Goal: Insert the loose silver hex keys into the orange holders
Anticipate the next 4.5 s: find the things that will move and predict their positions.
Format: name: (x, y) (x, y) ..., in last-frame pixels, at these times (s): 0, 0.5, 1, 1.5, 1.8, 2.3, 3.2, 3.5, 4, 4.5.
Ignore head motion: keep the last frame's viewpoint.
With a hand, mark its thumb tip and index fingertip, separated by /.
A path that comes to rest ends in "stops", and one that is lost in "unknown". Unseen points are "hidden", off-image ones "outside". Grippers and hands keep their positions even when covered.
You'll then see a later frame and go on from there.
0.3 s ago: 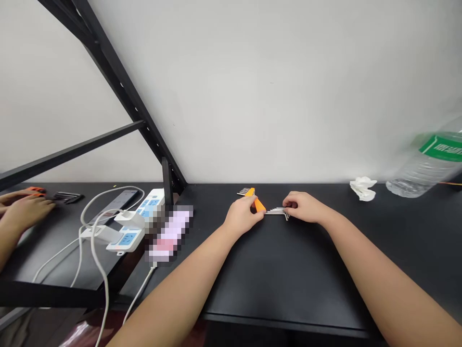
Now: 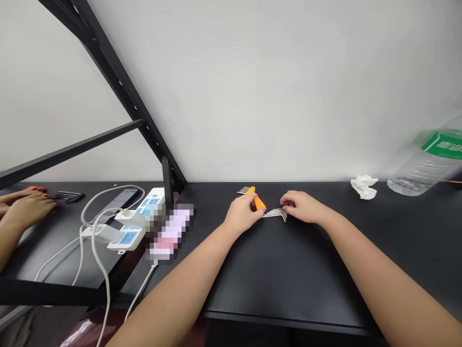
right hand: (286, 208)/(282, 208) (290, 205)/(287, 209) (290, 205)/(288, 208) (289, 207)/(287, 210) (288, 205)/(286, 210) (288, 204)/(287, 209) (292, 203)/(289, 203) (295, 206)/(294, 208) (307, 202)/(303, 199) (288, 203)/(285, 205)

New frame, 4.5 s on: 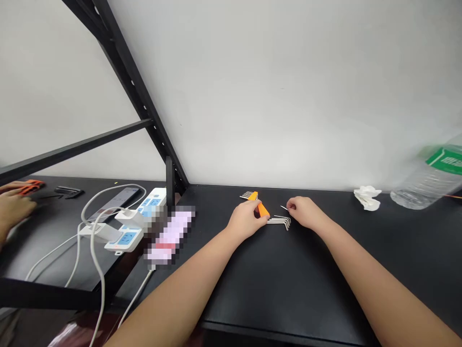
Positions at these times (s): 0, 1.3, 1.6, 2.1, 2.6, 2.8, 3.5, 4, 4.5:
orange hex key holder: (263, 210) (258, 197) (260, 201) (266, 207) (264, 209) (262, 207) (260, 205) (263, 208) (265, 209)
largest silver hex key: (277, 223) (277, 203) (275, 206) (269, 213) hidden hidden hidden hidden hidden
large silver hex key: (279, 221) (279, 221) (279, 221) (279, 221) (275, 222) (274, 222) (275, 210) (272, 212) hidden
left hand: (267, 216)/(264, 209) (263, 201)/(259, 191) (266, 206)/(263, 193) (271, 211)/(268, 199) (265, 218)/(270, 200) (261, 216)/(267, 199) (259, 213)/(265, 196) (265, 216)/(268, 200) (265, 216)/(270, 200)
right hand: (292, 209)/(289, 212) (287, 206)/(282, 207) (286, 205)/(279, 208) (274, 217)/(272, 215) (273, 219)/(273, 222) (284, 226)/(283, 228) (284, 209)/(280, 214) (278, 213)/(272, 216) (279, 216)/(279, 215)

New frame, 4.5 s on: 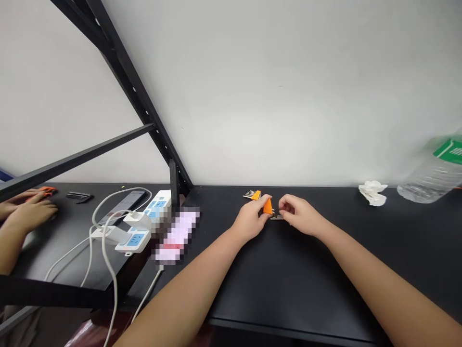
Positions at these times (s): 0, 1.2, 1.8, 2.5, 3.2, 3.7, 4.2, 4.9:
orange hex key holder: (268, 207) (265, 206) (270, 209) (269, 208) (270, 211) (270, 210) (268, 208) (274, 217)
medium silver hex key: (278, 219) (277, 206) (274, 210) hidden hidden hidden hidden hidden
medium silver hex key: (282, 219) (282, 219) (282, 219) (278, 205) (274, 211) hidden hidden hidden
small silver hex key: hidden (283, 216) (283, 216) (283, 216) (282, 217) (281, 218) (282, 206) (276, 210)
left hand: (268, 214)/(272, 198) (267, 214)/(270, 197) (271, 216)/(274, 201) (272, 216)/(273, 200) (275, 219)/(276, 204) (273, 218)/(274, 201) (271, 216)/(272, 200) (277, 224)/(277, 215)
right hand: (282, 214)/(282, 213) (285, 206)/(281, 209) (283, 212)/(281, 214) (288, 207)/(283, 210) (285, 211)/(282, 213) (291, 220)/(289, 224) (290, 210)/(289, 213) (282, 214)/(278, 211)

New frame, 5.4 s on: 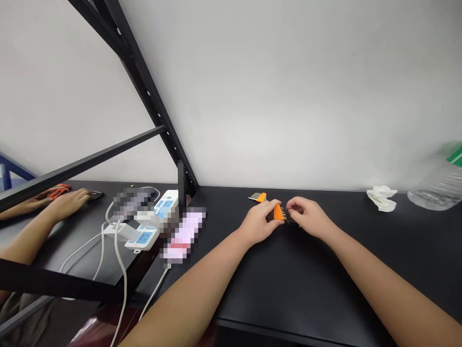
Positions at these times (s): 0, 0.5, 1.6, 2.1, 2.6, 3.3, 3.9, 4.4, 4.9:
thin silver hex key: (293, 223) (288, 214) (288, 208) (288, 208) (284, 209) hidden hidden hidden hidden
left hand: (283, 222)/(283, 206) (278, 220)/(279, 203) (282, 223)/(286, 209) (281, 222)/(284, 205) (284, 225)/(288, 211) (272, 218)/(278, 202) (274, 221)/(280, 205) (275, 222)/(281, 206) (278, 224)/(283, 209)
right hand: (289, 212)/(288, 213) (300, 220)/(300, 221) (292, 210)/(286, 215) (293, 209)/(287, 214) (286, 211)/(284, 214) (296, 216)/(293, 215) (294, 212)/(291, 214) (292, 210)/(289, 214) (291, 208)/(286, 213)

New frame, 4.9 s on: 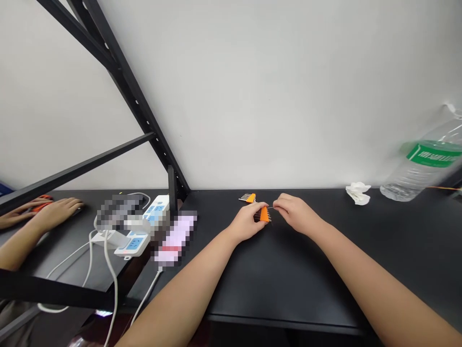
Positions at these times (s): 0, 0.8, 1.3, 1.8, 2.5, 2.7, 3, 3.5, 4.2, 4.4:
orange hex key holder: (265, 215) (267, 214) (289, 198) (293, 196) (298, 197) stops
orange hex key holder: (251, 198) (251, 198) (251, 198) (251, 198) (257, 206) (260, 208) (264, 206) (262, 204) (258, 205) (253, 201)
largest silver hex key: hidden hidden hidden hidden hidden hidden hidden (269, 208) (270, 208) (274, 216)
right hand: (277, 207)/(273, 211) (268, 205)/(270, 211) (287, 201)/(287, 200) (294, 196)/(291, 193) (266, 209)/(266, 204) (265, 211)/(264, 209) (268, 213)/(265, 204) (270, 209)/(267, 207) (275, 210)/(283, 218) (279, 217)/(292, 223)

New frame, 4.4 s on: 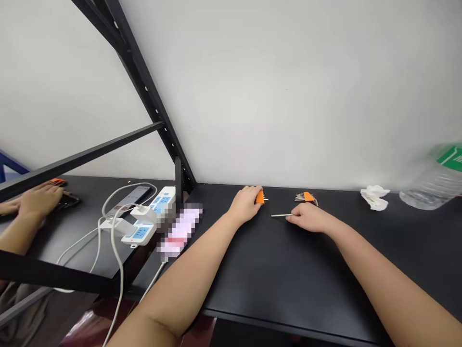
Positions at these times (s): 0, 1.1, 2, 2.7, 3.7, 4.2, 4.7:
orange hex key holder: (260, 198) (265, 201) (263, 197) (272, 202) (265, 200) (275, 206) (269, 203)
left hand: (262, 203)/(264, 192) (267, 207)/(268, 194) (265, 204)/(265, 191) (275, 211)/(274, 199) (269, 207)/(268, 196) (280, 214)/(277, 205) (271, 209)/(272, 198)
right hand: (287, 216)/(300, 223) (285, 214)/(287, 215) (289, 212)/(292, 213) (283, 205)/(281, 203) (286, 218)/(288, 218) (281, 205)/(276, 206) (287, 204)/(288, 209)

